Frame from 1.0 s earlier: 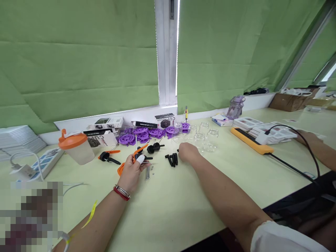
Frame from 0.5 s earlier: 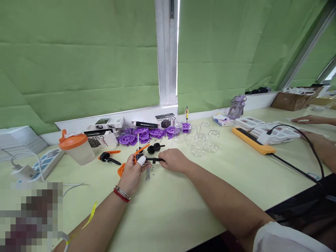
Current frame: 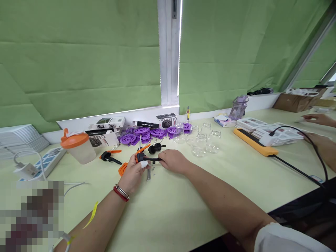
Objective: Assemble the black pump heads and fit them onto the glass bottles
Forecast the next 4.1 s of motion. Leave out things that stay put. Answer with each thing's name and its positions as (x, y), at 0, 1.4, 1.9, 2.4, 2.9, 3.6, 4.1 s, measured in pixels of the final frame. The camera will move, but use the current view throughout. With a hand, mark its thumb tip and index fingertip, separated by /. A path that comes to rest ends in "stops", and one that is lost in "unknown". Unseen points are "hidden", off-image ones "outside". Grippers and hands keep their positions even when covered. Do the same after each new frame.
black pump head with orange lever: (140, 157) (138, 158) (138, 159) (137, 156) (134, 154) (136, 152) (137, 152)
black plastic nozzle tube: (158, 160) (155, 160) (155, 161) (154, 161) (148, 164) (147, 165) (149, 164)
left hand: (148, 161)/(144, 155) (148, 161)/(143, 155) (148, 162)/(143, 155) (143, 157)/(142, 154) (131, 152)/(131, 151) (139, 154)/(132, 152) (140, 154)/(133, 152)
right hand: (160, 161)/(161, 161) (158, 163)/(159, 162) (157, 163)/(158, 163) (156, 164)/(155, 163) (151, 168)/(151, 169) (149, 170)/(149, 170) (152, 167)/(152, 167)

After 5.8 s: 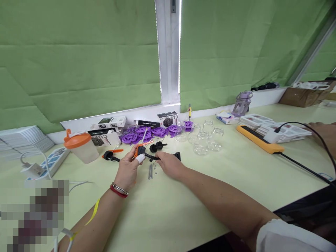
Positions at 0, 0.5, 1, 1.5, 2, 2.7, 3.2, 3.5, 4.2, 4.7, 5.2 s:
black plastic nozzle tube: (155, 158) (154, 159) (154, 160) (153, 161) (149, 162) (148, 164) (152, 168) (154, 170) stops
left hand: (144, 156)/(138, 144) (145, 158)/(138, 145) (144, 159)/(137, 146) (145, 159)/(138, 146) (140, 157)/(137, 142) (142, 155)/(139, 144) (154, 166)/(140, 142) (159, 176)/(139, 142) (158, 172)/(144, 144) (161, 175)/(145, 144) (158, 173)/(147, 144)
right hand: (157, 161)/(156, 159) (156, 162)/(155, 161) (156, 163)/(154, 161) (156, 163)/(153, 163) (150, 168)/(149, 167) (147, 169)/(148, 167) (147, 167)/(150, 168) (149, 166)/(152, 169) stops

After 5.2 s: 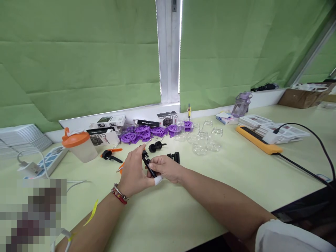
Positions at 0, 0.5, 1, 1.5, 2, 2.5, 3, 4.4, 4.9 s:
black pump head with orange lever: (144, 155) (144, 155) (145, 158) (152, 181) stops
black plastic nozzle tube: (151, 171) (152, 170) (151, 171) (147, 177) (148, 175) (148, 174) (148, 175) stops
left hand: (157, 173)/(146, 144) (157, 174)/(146, 147) (157, 177)/(147, 150) (153, 172)/(156, 169) (152, 168)/(155, 170) (151, 165)/(155, 171) (153, 166)/(155, 174) (154, 169)/(155, 174) (154, 170)/(156, 175)
right hand: (148, 164)/(150, 171) (147, 169)/(150, 172) (155, 154)/(155, 155) (155, 173)/(152, 172) (157, 174)/(157, 174) (154, 165)/(152, 165) (152, 174)/(152, 171) (152, 181)/(152, 176) (152, 179)/(151, 177)

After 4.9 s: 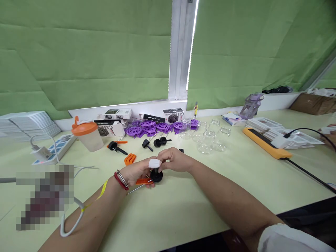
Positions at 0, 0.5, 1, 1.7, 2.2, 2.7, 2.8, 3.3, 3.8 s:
right hand: (157, 172)/(157, 170) (158, 176)/(158, 169) (158, 174)/(157, 170) (157, 174)/(157, 170) (157, 177)/(158, 171) (157, 175)/(157, 171) (157, 176)/(158, 171) (157, 179)/(159, 170) (158, 176)/(159, 167)

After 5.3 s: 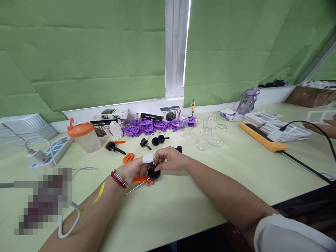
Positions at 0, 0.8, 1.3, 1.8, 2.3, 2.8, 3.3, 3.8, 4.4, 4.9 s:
black pump head with orange lever: (154, 172) (154, 173) (154, 173) (154, 172) (154, 172) (153, 172) (153, 165) (145, 140) (147, 145) (144, 146)
black plastic nozzle tube: (151, 165) (151, 165) (151, 165) (150, 163) (150, 162) (149, 162) (142, 155) (133, 147) (142, 162) (141, 166)
left hand: (155, 157)/(159, 170) (155, 157)/(159, 168) (154, 156)/(160, 164) (153, 153)/(159, 165) (152, 152)/(160, 164) (149, 151)/(160, 166) (138, 142)/(157, 156) (128, 146)/(140, 135) (148, 148)/(144, 139) (147, 150)/(146, 140)
right hand: (155, 173)/(156, 165) (155, 172)/(157, 165) (155, 171)/(157, 165) (155, 170)/(157, 165) (154, 169)/(156, 164) (154, 168)/(156, 164) (154, 151)/(158, 152) (156, 153)/(159, 158) (164, 144)/(168, 151) (162, 145)/(163, 153)

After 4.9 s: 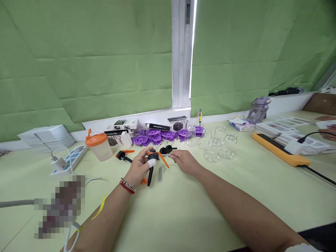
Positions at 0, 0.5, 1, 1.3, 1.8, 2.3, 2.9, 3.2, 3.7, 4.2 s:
black pump head with orange lever: (154, 156) (126, 150) (128, 153) stops
black plastic nozzle tube: (150, 176) (140, 155) (142, 156) (142, 156) (140, 160) (142, 160) hidden hidden hidden hidden
black pump head with thin stem: (153, 152) (153, 152) (153, 152) (153, 152) (153, 152) (153, 152) (151, 153) (149, 157) (148, 158) (145, 154)
orange plastic lever: hidden hidden hidden hidden hidden hidden (141, 180) (143, 180) (145, 183) (157, 159)
left hand: (157, 161)/(155, 150) (129, 149)/(125, 149) (132, 152)/(128, 155) (132, 152)/(128, 155) (130, 155)/(128, 155) (141, 154)/(141, 150) (148, 161)/(153, 155) (147, 159)/(149, 160) (145, 159)/(147, 155) (140, 156)/(142, 149)
right hand: (171, 156)/(172, 163) (172, 152)/(174, 137) (169, 157)/(168, 145) (168, 158)/(168, 146) (167, 159)/(166, 147) (162, 171)/(157, 162) (148, 194)/(143, 184) (149, 193)/(150, 190) (154, 186)/(156, 190) (165, 160)/(165, 160)

